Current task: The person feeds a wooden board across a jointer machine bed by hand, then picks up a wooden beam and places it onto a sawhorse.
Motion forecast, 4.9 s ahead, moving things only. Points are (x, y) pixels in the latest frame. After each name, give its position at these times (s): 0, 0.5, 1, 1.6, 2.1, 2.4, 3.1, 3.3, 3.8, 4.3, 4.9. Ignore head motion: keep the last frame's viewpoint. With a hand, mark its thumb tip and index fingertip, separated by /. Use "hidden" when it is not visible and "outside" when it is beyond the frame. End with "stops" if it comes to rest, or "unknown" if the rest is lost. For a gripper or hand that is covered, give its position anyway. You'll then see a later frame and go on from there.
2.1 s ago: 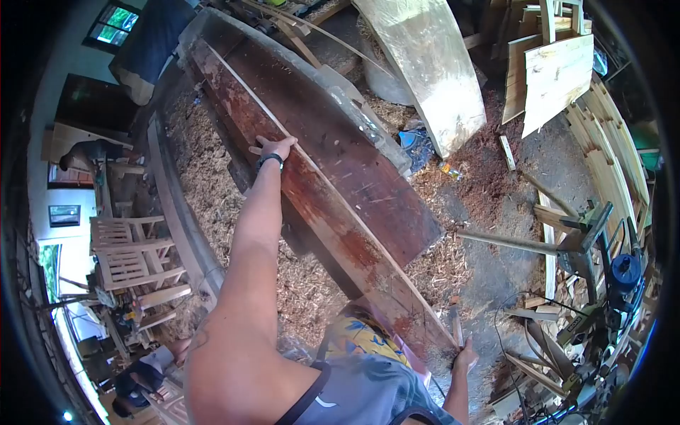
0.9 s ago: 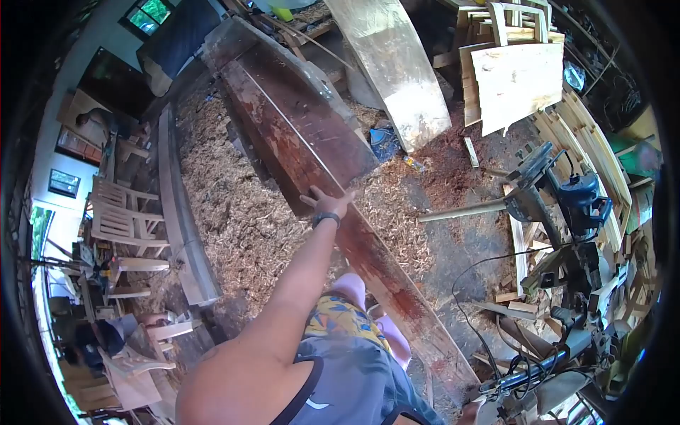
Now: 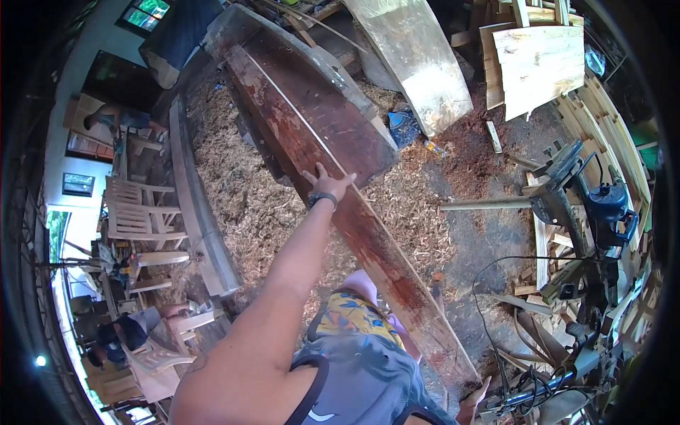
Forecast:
long reddish-brown wooden board: (345, 216) (340, 210) (326, 186) (304, 152) (298, 147) (322, 174) (363, 232) (356, 229) (342, 212) (332, 192) (302, 152)
right hand: (491, 375)/(477, 368) (488, 369)/(475, 365) (480, 355)/(467, 352) (450, 310)/(432, 307) (443, 304)/(426, 302) (471, 334)/(456, 331) (487, 391)/(481, 385) (481, 389)/(476, 382) (479, 379)/(468, 374) (474, 364)/(461, 361) (440, 309)/(424, 307)

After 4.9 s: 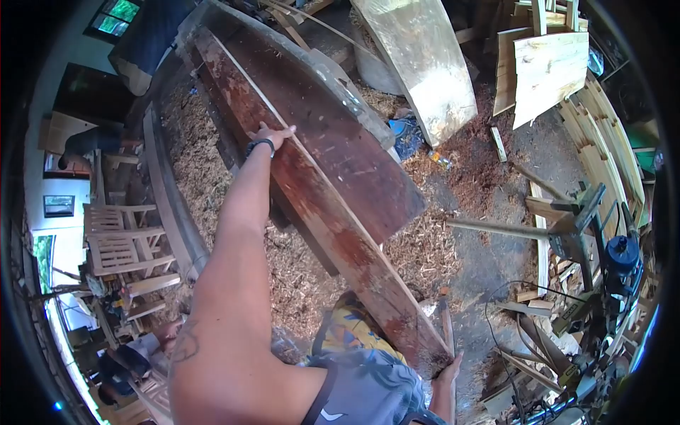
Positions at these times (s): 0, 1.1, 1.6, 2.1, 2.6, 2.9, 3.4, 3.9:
long reddish-brown wooden board: (311, 199) (345, 237) (385, 281) (368, 268) (360, 257) (344, 235) (337, 221) (299, 186)
left hand: (295, 125)/(258, 119) (346, 193)/(301, 181) (403, 262)/(351, 243) (383, 239)/(330, 218) (372, 222)/(320, 201) unknown
right hand: (463, 350)/(445, 344) (494, 367)/(481, 364) (501, 400)/(495, 395) (498, 390)/(491, 383) (499, 386)/(489, 381) (497, 380)/(486, 375) (490, 369)/(476, 364) (458, 336)/(439, 332)

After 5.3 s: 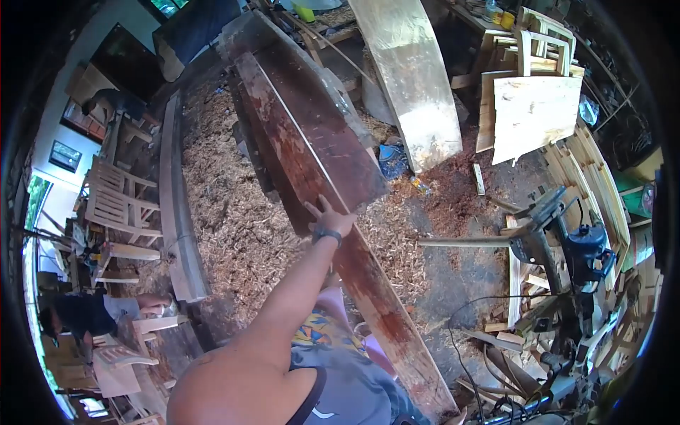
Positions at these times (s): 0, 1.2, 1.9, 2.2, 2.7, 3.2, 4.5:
long reddish-brown wooden board: (342, 236) (325, 220) (315, 197) (307, 182) (284, 144) (286, 152) (342, 247)
left hand: (355, 213)/(317, 192) (337, 188)/(303, 168) (324, 157)/(290, 144) (313, 140)/(283, 129) (284, 96)/(263, 91) (287, 105)/(266, 99) (357, 223)/(318, 202)
right hand: (459, 410)/(465, 407) (453, 398)/(441, 393) (445, 381)/(431, 377) (438, 363)/(421, 359) (393, 289)/(380, 286) (406, 309)/(391, 304) (456, 414)/(448, 410)

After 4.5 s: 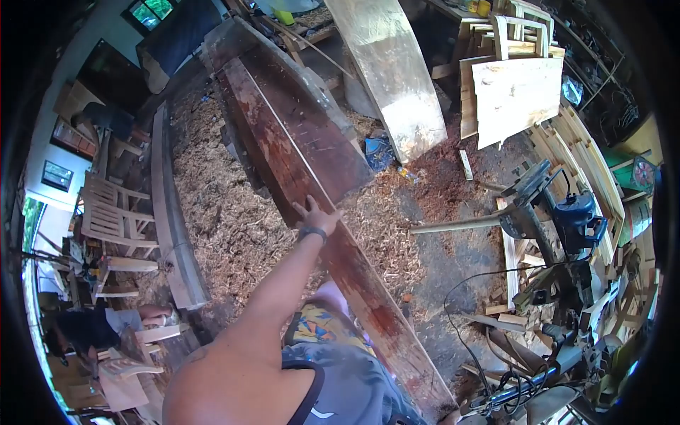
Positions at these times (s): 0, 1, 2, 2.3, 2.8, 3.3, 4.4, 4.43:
long reddish-brown wooden board: (333, 236) (309, 199) (273, 139) (271, 140) (293, 170) (331, 227) (323, 215) (323, 215)
left hand: (344, 210)/(306, 193) (318, 165)/(285, 155) (269, 96)/(252, 94) (267, 96)/(251, 93) (295, 138)/(270, 130) (348, 213)/(313, 198) (333, 183)/(296, 171) (332, 181)/(296, 170)
right hand: (464, 397)/(455, 394) (455, 374)/(442, 373) (389, 279)/(373, 277) (387, 269)/(370, 266) (445, 337)/(429, 333) (470, 395)/(454, 396) (466, 383)/(452, 379) (466, 382)/(452, 379)

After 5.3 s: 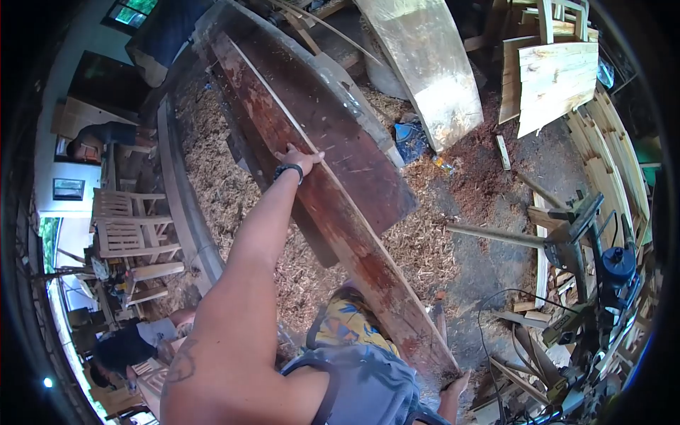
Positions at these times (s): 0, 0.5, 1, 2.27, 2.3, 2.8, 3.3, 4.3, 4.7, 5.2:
long reddish-brown wooden board: (329, 204) (291, 156) (272, 121) (249, 129) (249, 128) (256, 129) (235, 122) (209, 98) (198, 83) (198, 68)
left hand: (323, 151)/(284, 143) (280, 95)/(254, 93) (281, 187)/(256, 182) (320, 230)/(296, 219) (320, 229)/(296, 219) (318, 229)/(293, 218) (316, 225)/(291, 218) (320, 229)/(296, 221) (277, 208)/(276, 200) (233, 129)/(237, 136)
right hand: (471, 366)/(455, 362) (437, 306)/(416, 300) (354, 269)/(384, 228) (353, 270)/(362, 234) (353, 270)/(362, 234) (354, 267)/(358, 234) (305, 200)/(304, 164) (258, 144)/(265, 116) (240, 117)/(248, 95) (234, 99)/(242, 80)

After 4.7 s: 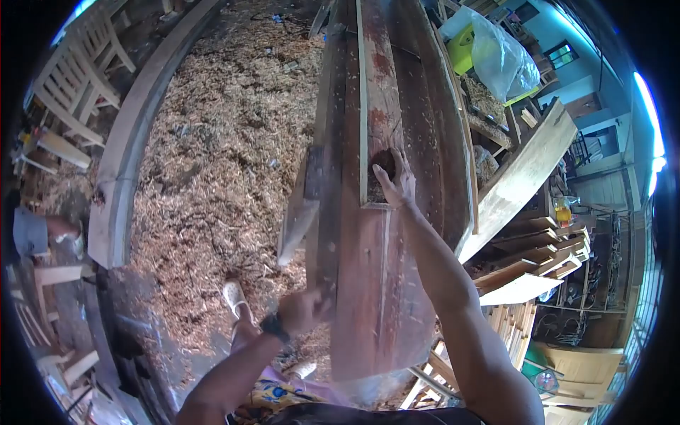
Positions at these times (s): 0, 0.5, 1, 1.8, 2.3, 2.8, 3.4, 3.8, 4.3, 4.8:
long reddish-brown wooden board: (378, 58) (374, 33) (378, 10) (372, 5) (372, 2) (372, 11) (371, 15) (369, 14) (368, 12) (361, 3)
left hand: (325, 303)/(322, 287) (326, 140)/(317, 148) (326, 145)/(318, 151) (326, 152)/(316, 156) (325, 150)/(317, 153) (325, 154)/(315, 157) (325, 154)/(315, 156) (326, 157)/(315, 157) (326, 157)/(316, 156) (330, 161)/(318, 159)
right hand: (374, 165)/(396, 147) (375, 124)/(396, 112) (372, 73)/(390, 67) (367, 54)/(381, 46) (366, 48)/(385, 49) (368, 41)/(386, 43) (368, 31)/(383, 35) (367, 26)/(383, 31) (365, 17)/(381, 22) (359, 5)/(376, 11)

